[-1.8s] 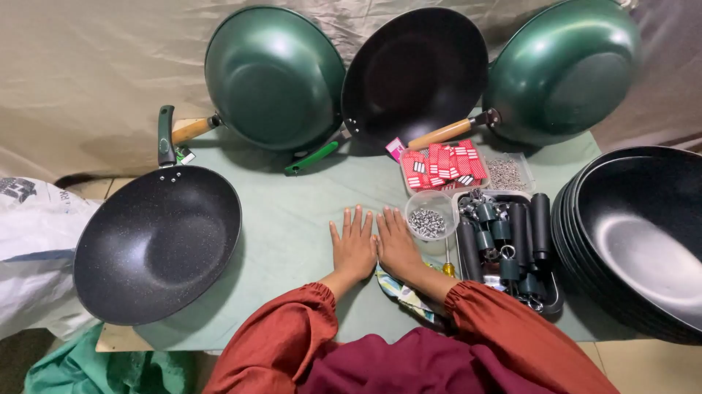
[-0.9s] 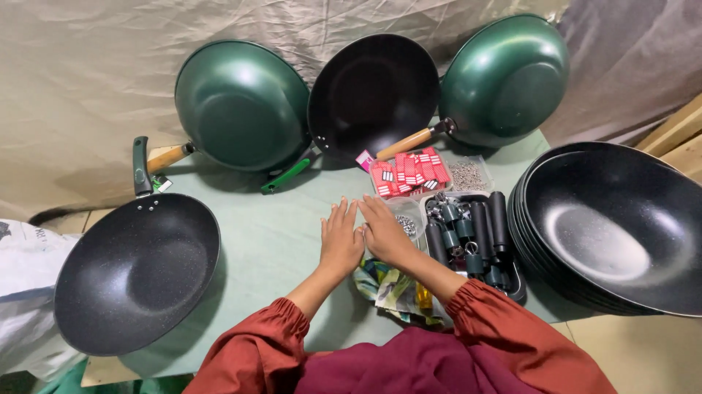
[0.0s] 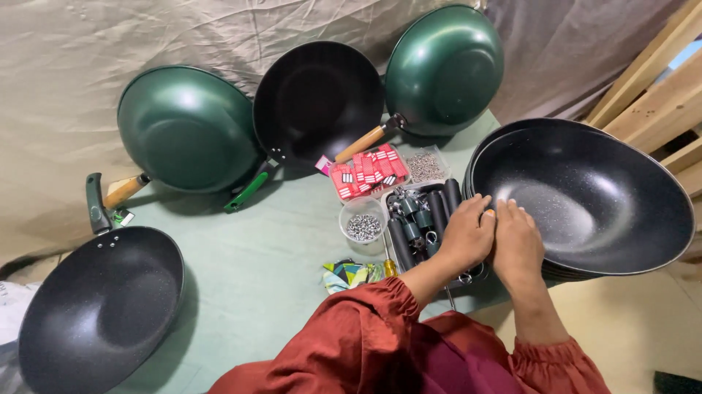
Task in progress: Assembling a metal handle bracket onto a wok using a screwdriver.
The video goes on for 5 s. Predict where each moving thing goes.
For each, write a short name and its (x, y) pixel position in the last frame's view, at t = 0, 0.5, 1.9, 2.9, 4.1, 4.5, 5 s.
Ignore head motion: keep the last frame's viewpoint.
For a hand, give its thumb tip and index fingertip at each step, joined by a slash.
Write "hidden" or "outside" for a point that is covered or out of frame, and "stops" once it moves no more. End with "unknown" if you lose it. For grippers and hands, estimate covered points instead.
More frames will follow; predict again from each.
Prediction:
handleless green wok with black interior: (581, 199) (567, 200) (359, 211) (273, 246) (276, 248) (276, 252) (270, 252)
left hand: (492, 212)/(491, 198) (499, 212)/(494, 188) (282, 263)/(283, 246) (242, 303)/(230, 312) (306, 319)/(307, 308) (315, 314)/(314, 303) (336, 289)/(332, 258)
right hand: (499, 227)/(501, 203) (512, 234)/(506, 234) (402, 286)/(392, 283) (333, 247)/(334, 247) (335, 299)/(327, 298) (334, 287)/(336, 290) (368, 217)/(354, 216)

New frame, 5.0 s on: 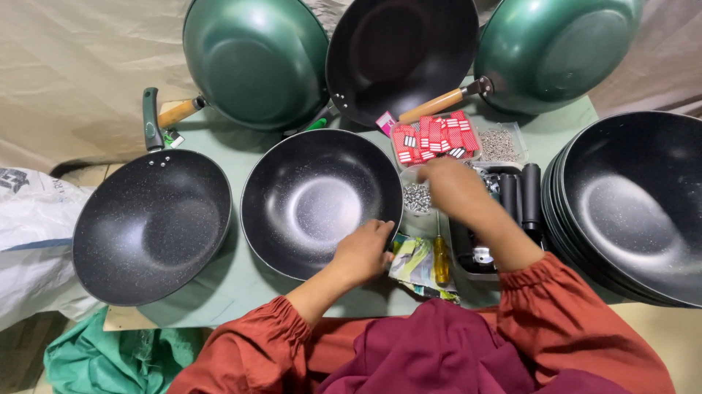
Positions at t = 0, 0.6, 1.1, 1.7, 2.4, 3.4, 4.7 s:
shiny metal handle bracket: hidden hidden (484, 172) (496, 139) (400, 205) (360, 219) (355, 194)
left hand: (390, 256)/(390, 223) (448, 193)/(443, 176) (484, 176)/(487, 165) (479, 159)/(491, 126) (386, 223)/(392, 201) (350, 221)/(371, 215) (355, 212)/(355, 215)
right hand: (439, 188)/(423, 184) (495, 155)/(490, 153) (497, 165)/(490, 169) (503, 133)/(500, 132) (412, 192)/(395, 175) (384, 182)/(363, 186) (376, 183)/(361, 185)

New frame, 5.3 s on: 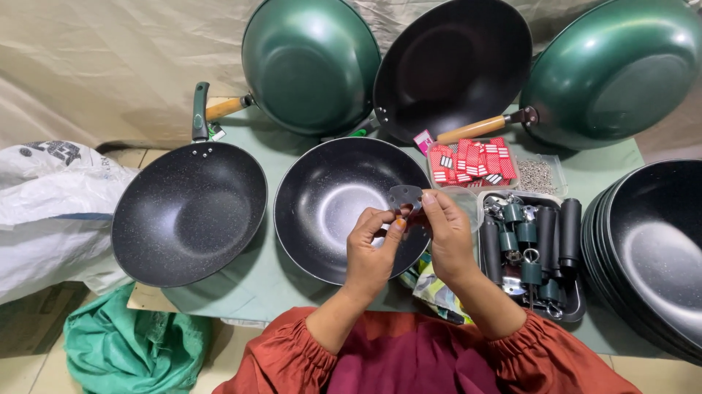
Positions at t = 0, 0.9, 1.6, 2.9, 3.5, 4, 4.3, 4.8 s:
shiny metal handle bracket: (405, 204) (409, 212) (397, 237) (376, 237) (369, 247) (380, 231) (385, 232) (391, 232)
left hand: (403, 218)/(408, 215) (403, 226)/(405, 228) (369, 222)/(389, 244) (392, 241)/(380, 215) (364, 221)/(370, 210) (389, 235)/(385, 211) (400, 244)/(389, 219) (393, 235)/(388, 215)
right hand: (426, 196)/(410, 195) (430, 209)/(413, 204) (411, 231)/(390, 222) (382, 251)/(378, 255) (379, 248)/(372, 247) (394, 232)/(389, 227) (387, 232)/(383, 223) (403, 230)/(396, 220)

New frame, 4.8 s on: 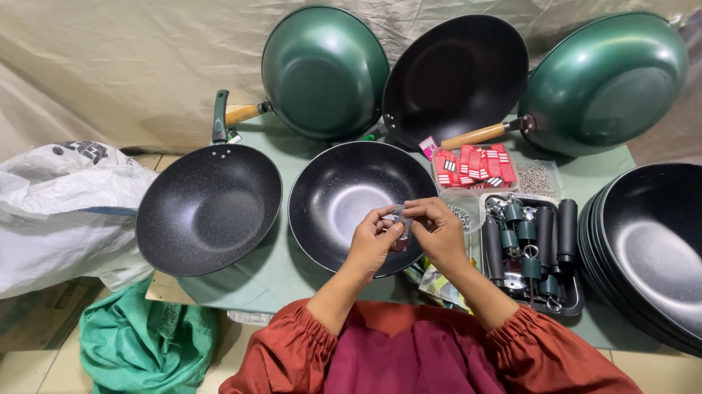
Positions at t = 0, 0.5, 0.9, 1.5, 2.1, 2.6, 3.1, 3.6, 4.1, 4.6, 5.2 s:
handleless green wok with black interior: (364, 210) (364, 210) (363, 209) (365, 207) (372, 189) (351, 199) (355, 213) (363, 205) (367, 200) stops
shiny metal handle bracket: (399, 222) (408, 214) (470, 193) (453, 202) (419, 201) (381, 239) (394, 252) (405, 206) (384, 221) (377, 234) (374, 243)
left hand: (402, 225)/(396, 208) (407, 227)/(399, 205) (437, 263)/(419, 230) (420, 255)/(423, 229) (426, 247)/(423, 225) (355, 254)/(347, 214) (361, 236)/(361, 221) (359, 226)/(381, 235) (372, 242)/(375, 246) (371, 232)/(367, 256) (366, 231)/(378, 236)
right hand: (411, 221)/(405, 211) (407, 209)/(403, 205) (463, 186)/(466, 193) (425, 206)/(444, 207) (413, 208)/(416, 188) (386, 235)/(378, 224) (371, 260)/(373, 238) (405, 216)/(402, 216) (392, 236)/(388, 233) (381, 256)/(378, 255) (385, 268)/(369, 253)

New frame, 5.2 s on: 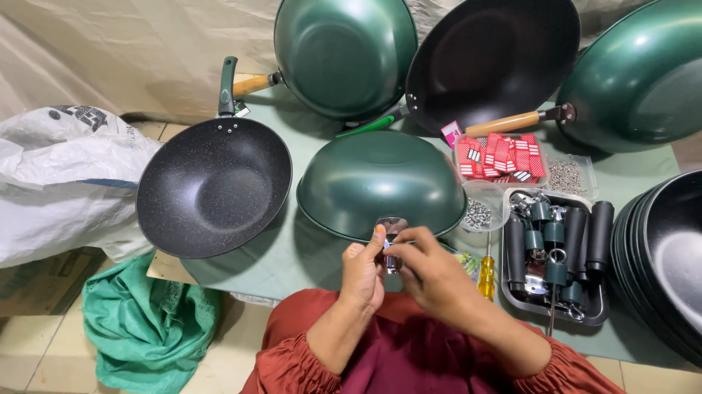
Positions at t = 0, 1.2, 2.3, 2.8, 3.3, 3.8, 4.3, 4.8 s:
shiny metal handle bracket: (392, 241) (456, 192) (389, 239) (399, 235) (415, 231) (393, 242) stops
left hand: (384, 226)/(395, 231) (376, 232)/(383, 227) (381, 224)/(369, 250) (368, 225)/(370, 241) (367, 227)/(368, 240) (384, 226)/(377, 253) (379, 227)/(369, 251) (368, 225)/(369, 242)
right hand: (404, 269)/(387, 252) (504, 197)/(481, 194) (399, 250)/(401, 273) (406, 249)/(388, 260) (419, 242)/(401, 256) (399, 248)/(382, 269) (391, 265)/(385, 265) (392, 263)/(384, 271)

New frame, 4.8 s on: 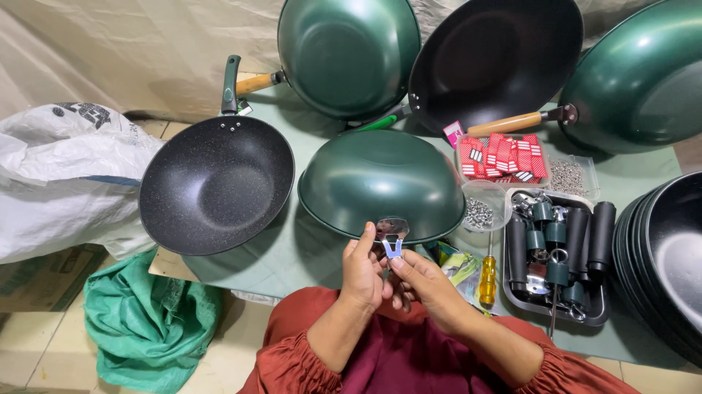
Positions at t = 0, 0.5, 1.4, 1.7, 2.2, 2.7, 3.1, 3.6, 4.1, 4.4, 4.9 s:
shiny metal handle bracket: (393, 240) (423, 221) (390, 239) (413, 221) (391, 237) (391, 239) (421, 219) (393, 239) stops
left hand: (369, 224)/(370, 240) (363, 227)/(373, 236) (384, 222)/(370, 253) (360, 223)/(380, 227) (375, 219)/(374, 242) (383, 222)/(369, 251) (362, 223)/(375, 225) (389, 226)/(372, 252) (395, 226)/(378, 261) (394, 225)/(375, 258) (393, 227)/(372, 255)
right hand: (393, 261)/(385, 270) (429, 240)/(410, 246) (391, 263)/(381, 270) (419, 243)/(401, 250) (395, 260)/(384, 269) (393, 260)/(386, 265) (426, 241)/(412, 242) (397, 257)/(390, 269) (395, 258)/(389, 270) stops

